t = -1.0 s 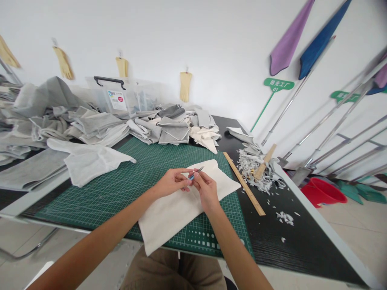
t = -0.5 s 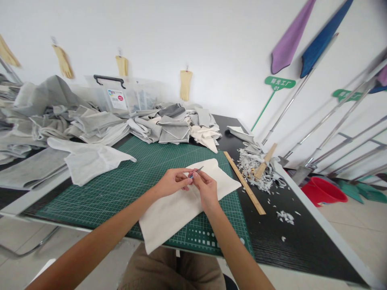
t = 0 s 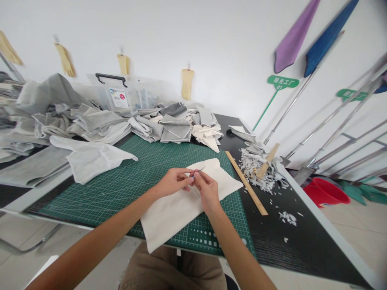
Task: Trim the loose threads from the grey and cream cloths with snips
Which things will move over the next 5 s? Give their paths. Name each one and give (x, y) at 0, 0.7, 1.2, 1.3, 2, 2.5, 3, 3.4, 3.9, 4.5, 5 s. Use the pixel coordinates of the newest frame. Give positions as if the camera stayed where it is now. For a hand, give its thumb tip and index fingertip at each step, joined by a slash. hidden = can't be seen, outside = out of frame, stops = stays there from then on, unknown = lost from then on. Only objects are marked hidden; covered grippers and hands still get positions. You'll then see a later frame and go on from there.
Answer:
small blue thread snips: (194, 174) (186, 178) (174, 183) (177, 179) (196, 179) (177, 175) (202, 178) (189, 183) (183, 177) (196, 182) (180, 184)
left hand: (194, 180)/(197, 172) (187, 185)/(191, 177) (176, 190)/(182, 182) (180, 186)/(184, 180) (197, 186)/(200, 179) (182, 179)/(184, 175) (207, 182)/(207, 177) (191, 190)/(193, 184) (184, 183)/(188, 177) (198, 190)/(202, 183) (180, 191)/(186, 183)
right hand: (197, 174)/(195, 171) (189, 179)/(187, 175) (178, 182)/(176, 180) (181, 180)/(179, 179) (199, 179)/(196, 177) (183, 174)/(180, 176) (206, 176)/(203, 175) (192, 183)/(188, 183) (185, 177)/(183, 176) (199, 183)/(197, 180) (182, 184)/(179, 182)

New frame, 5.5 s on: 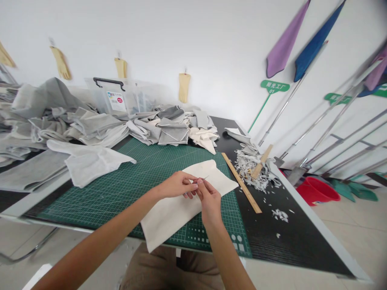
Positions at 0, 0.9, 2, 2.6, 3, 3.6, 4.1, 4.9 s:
small blue thread snips: (197, 181) (176, 183) (171, 194) (193, 182) (180, 195) (180, 182) (188, 192) (185, 181)
left hand: (200, 187)/(202, 183) (179, 190)/(182, 182) (171, 202)/(177, 192) (197, 188)/(199, 184) (180, 204)/(186, 193) (184, 186)/(187, 182) (189, 201)/(193, 191) (188, 187)/(191, 183)
right hand: (200, 181)/(198, 179) (180, 183)/(178, 181) (174, 193)/(170, 192) (197, 182)/(194, 180) (182, 195)/(180, 192) (185, 179)/(182, 179) (191, 192)/(188, 188) (188, 180)/(185, 180)

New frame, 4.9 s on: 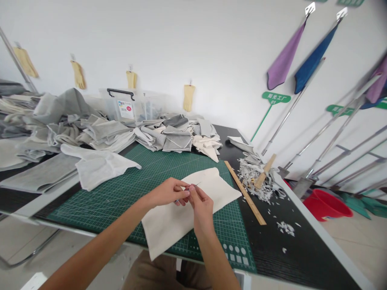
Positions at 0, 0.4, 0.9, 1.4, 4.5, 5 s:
small blue thread snips: (189, 188) (191, 195) (193, 190) (173, 185) hidden (109, 191)
folded dark grey cloth: (175, 121) (175, 121) (175, 121) (175, 121) hidden (177, 177)
left hand: (192, 194)/(194, 190) (193, 202)/(197, 196) (196, 194)/(199, 189) (177, 187)/(181, 179) unknown
right hand: (192, 187)/(189, 186) (195, 195)/(191, 194) (196, 188)/(192, 187) (192, 188)/(191, 180) unknown

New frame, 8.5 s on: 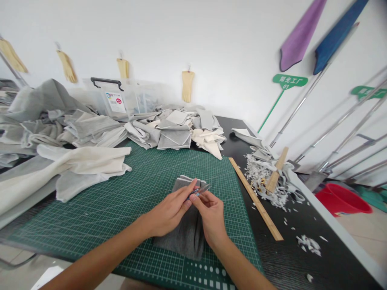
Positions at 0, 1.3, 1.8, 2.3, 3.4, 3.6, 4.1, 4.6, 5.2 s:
small blue thread snips: (199, 192) (200, 190) (200, 190) (200, 190) (201, 190) (201, 190) (199, 193) (191, 201) (191, 207)
right hand: (192, 196)/(192, 188) (192, 195)/(193, 188) (193, 195)/(193, 188) (193, 195)/(193, 187) (192, 196)/(193, 189) (192, 197)/(193, 191) (191, 197)/(191, 191) (182, 206)/(184, 201) (182, 213)/(182, 207)

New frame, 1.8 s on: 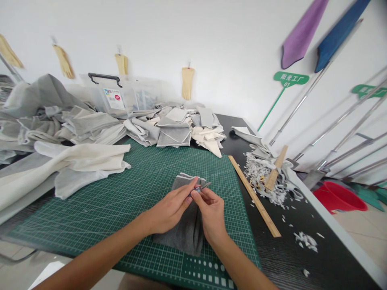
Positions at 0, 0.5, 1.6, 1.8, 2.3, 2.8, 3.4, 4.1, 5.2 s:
small blue thread snips: (200, 188) (200, 188) (200, 188) (201, 188) (199, 191) (191, 198) (191, 204) (191, 199) (184, 198)
right hand: (193, 193)/(193, 186) (192, 193)/(192, 185) (192, 193)/(193, 186) (192, 194)/(193, 188) (191, 195)/(191, 188) (182, 203)/(183, 198) (182, 210)/(182, 204) (182, 204)/(182, 197) (176, 202)/(178, 194)

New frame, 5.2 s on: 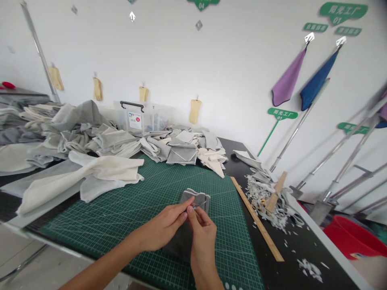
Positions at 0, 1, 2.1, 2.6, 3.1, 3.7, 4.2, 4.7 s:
small blue thread snips: (195, 206) (193, 209) (191, 208) (197, 212) (192, 214) (191, 212) (193, 215) (198, 207)
left hand: (187, 215)/(194, 198) (186, 217)/(192, 200) (180, 217)/(187, 201) (188, 220)/(194, 205) (183, 223)/(189, 206) (184, 214)/(190, 200) (185, 224)/(192, 206) (187, 215)/(194, 200)
right hand: (189, 208)/(190, 203) (188, 211)/(187, 205) (184, 209)/(183, 203) (191, 214)/(191, 209) (186, 215)/(185, 211) (184, 216)/(184, 211) (189, 216)/(187, 212) (191, 209)/(190, 206)

